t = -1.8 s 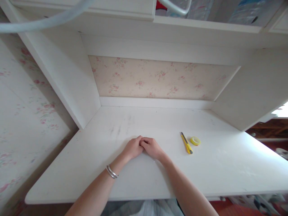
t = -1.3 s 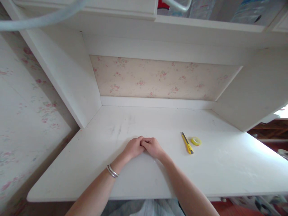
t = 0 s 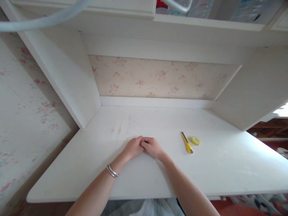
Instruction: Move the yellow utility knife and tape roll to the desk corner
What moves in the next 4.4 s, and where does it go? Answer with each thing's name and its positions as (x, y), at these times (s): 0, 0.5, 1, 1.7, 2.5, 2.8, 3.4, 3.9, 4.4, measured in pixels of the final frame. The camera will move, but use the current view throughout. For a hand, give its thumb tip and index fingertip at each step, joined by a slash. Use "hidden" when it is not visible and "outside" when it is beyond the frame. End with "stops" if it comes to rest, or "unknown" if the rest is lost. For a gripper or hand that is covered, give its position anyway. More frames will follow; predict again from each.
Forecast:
yellow utility knife: (187, 143) (187, 143) (187, 143) (187, 143) (187, 143) (187, 143) (181, 135) (138, 118) (110, 117)
yellow tape roll: (196, 140) (196, 140) (196, 140) (196, 140) (196, 140) (196, 140) (196, 140) (194, 139) (151, 126)
yellow tape roll: (195, 142) (195, 142) (195, 142) (195, 142) (195, 142) (195, 142) (195, 142) (193, 140) (151, 128)
left hand: (142, 145)/(146, 143) (141, 145)/(145, 143) (141, 145)/(145, 143) (141, 145)/(145, 143) (160, 149)/(159, 147) (191, 160)/(189, 152) (177, 146)/(179, 145) (135, 122)/(137, 120) (108, 122)/(108, 120)
right hand: (143, 144)/(142, 148) (143, 144)/(141, 147) (143, 144)/(142, 147) (142, 144)/(142, 148) (175, 141)/(173, 140) (201, 140)/(200, 137) (195, 144)/(195, 138) (193, 142)/(196, 136) (151, 129)/(154, 123)

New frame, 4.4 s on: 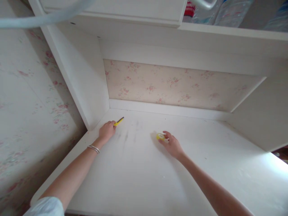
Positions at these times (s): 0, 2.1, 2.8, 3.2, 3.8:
yellow tape roll: (162, 137) hidden (121, 115) stops
yellow tape roll: (161, 138) (124, 123) stops
right hand: (161, 139)/(163, 132) (141, 147)/(139, 144) (143, 154)/(140, 147) (142, 156)/(139, 146) (142, 158)/(138, 145)

